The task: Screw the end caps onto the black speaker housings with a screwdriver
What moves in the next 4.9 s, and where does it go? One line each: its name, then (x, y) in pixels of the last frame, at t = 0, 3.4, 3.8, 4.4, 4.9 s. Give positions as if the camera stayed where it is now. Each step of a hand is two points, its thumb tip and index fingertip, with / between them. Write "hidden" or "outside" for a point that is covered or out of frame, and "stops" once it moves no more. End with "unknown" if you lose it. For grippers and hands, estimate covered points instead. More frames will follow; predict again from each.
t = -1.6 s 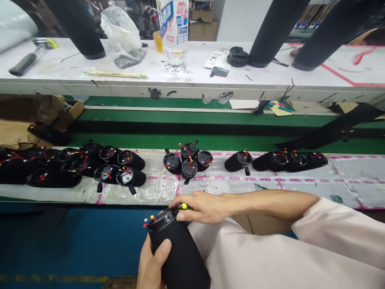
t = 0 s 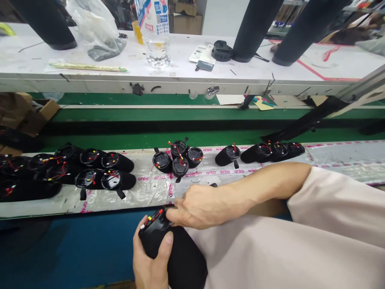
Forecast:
black cylindrical speaker housing: (176, 249) hidden (163, 242) (161, 183) (164, 178)
yellow-handled tool: (176, 222) (166, 226) (171, 219) (194, 199) (195, 199)
right hand: (176, 221)/(177, 216) (163, 235)/(168, 228) (163, 227)/(167, 219) (190, 203)/(190, 200) (191, 202)/(192, 203)

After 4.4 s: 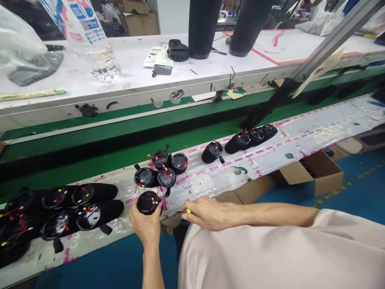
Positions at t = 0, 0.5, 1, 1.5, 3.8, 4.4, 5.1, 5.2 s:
black cylindrical speaker housing: (149, 206) (151, 198) stops
black cylindrical speaker housing: (100, 214) (100, 214) (99, 214) (91, 288) outside (153, 278) outside outside
yellow-handled tool: (187, 211) (189, 211) (186, 214) (167, 226) hidden (164, 259) (166, 261) (166, 262)
left hand: (158, 200)/(136, 198) (163, 196)/(138, 194) (110, 210)/(92, 220) outside outside/(133, 272) (130, 284)/(116, 279) (148, 285)/(127, 267) (149, 284)/(128, 266)
right hand: (183, 218)/(184, 213) (185, 216)/(187, 215) (183, 218)/(185, 217) (162, 243)/(164, 234) unknown

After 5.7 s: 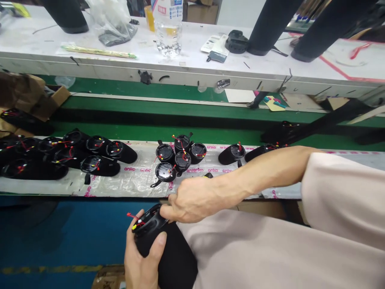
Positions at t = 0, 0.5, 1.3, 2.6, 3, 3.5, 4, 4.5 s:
black cylindrical speaker housing: (168, 250) (168, 247) (168, 247) (172, 241) stops
yellow-handled tool: (170, 221) (172, 207) (170, 218) (177, 209) (174, 212) hidden hidden hidden
left hand: (162, 225)/(141, 212) (159, 223)/(142, 209) (160, 221)/(143, 208) (165, 212)/(149, 202) (166, 214)/(147, 205) (165, 215)/(143, 209) stops
right hand: (176, 206)/(174, 208) (167, 218)/(167, 207) (169, 223)/(174, 210) (175, 216)/(178, 206) (174, 218)/(178, 209) (170, 217)/(176, 210) (170, 214)/(175, 206) (171, 214)/(176, 205)

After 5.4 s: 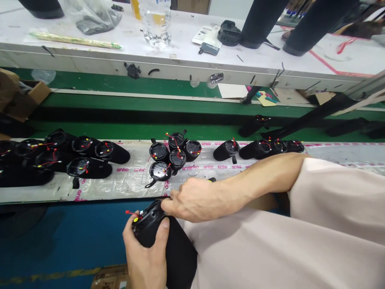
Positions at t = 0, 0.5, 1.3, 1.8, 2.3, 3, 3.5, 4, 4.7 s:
black cylindrical speaker housing: (167, 245) (169, 247) (170, 254) (163, 245) (167, 248) (170, 251) (165, 249) stops
yellow-handled tool: hidden hidden hidden (170, 202) (166, 216) (163, 214) (161, 213) (161, 214) (164, 215)
left hand: (162, 214)/(136, 213) (158, 217)/(135, 213) (160, 225)/(138, 217) (143, 225)/(136, 211) (149, 224)/(140, 210) (155, 223)/(142, 215) (146, 222)/(131, 212) (150, 220)/(133, 214) (153, 221)/(134, 217)
right hand: (175, 206)/(173, 207) (165, 217)/(171, 207) (168, 219)/(174, 212) (166, 214)/(166, 202) (163, 224)/(169, 212) (166, 221)/(171, 210) (158, 224)/(165, 209) (160, 224)/(166, 210) (162, 224)/(168, 211)

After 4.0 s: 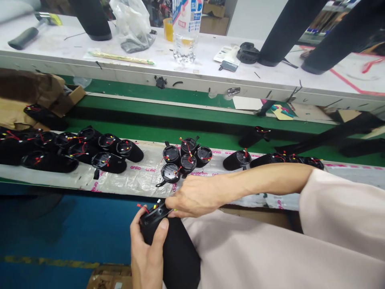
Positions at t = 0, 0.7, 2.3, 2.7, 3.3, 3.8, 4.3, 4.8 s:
black cylindrical speaker housing: (173, 245) (173, 246) (177, 263) (174, 261) (166, 242) (169, 237) (153, 210) (142, 190)
yellow-handled tool: (171, 211) (173, 212) (184, 210) (178, 212) (171, 215) hidden hidden (185, 180)
left hand: (161, 215)/(145, 208) (165, 216)/(145, 210) (159, 234)/(153, 215) (158, 238)/(142, 214) (159, 220)/(143, 208) (161, 220)/(148, 210) unknown
right hand: (170, 219)/(176, 209) (172, 220)/(177, 210) (176, 215)/(180, 211) (168, 222)/(175, 221) (169, 223)/(172, 212) (171, 222)/(171, 209) (174, 214)/(174, 205) (177, 189)/(177, 181)

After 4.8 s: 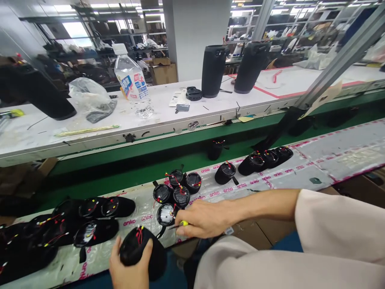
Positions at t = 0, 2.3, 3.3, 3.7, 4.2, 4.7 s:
black cylindrical speaker housing: (143, 252) outside outside outside outside outside
yellow-handled tool: (183, 223) (176, 256) (182, 264) (184, 242) (187, 247) (181, 262)
left hand: (147, 235)/(120, 236) outside unknown
right hand: (178, 238)/(177, 227) outside/(159, 263) (181, 282)/(185, 264) (176, 262)/(181, 253) (187, 258)/(188, 248) (180, 266)/(184, 250)

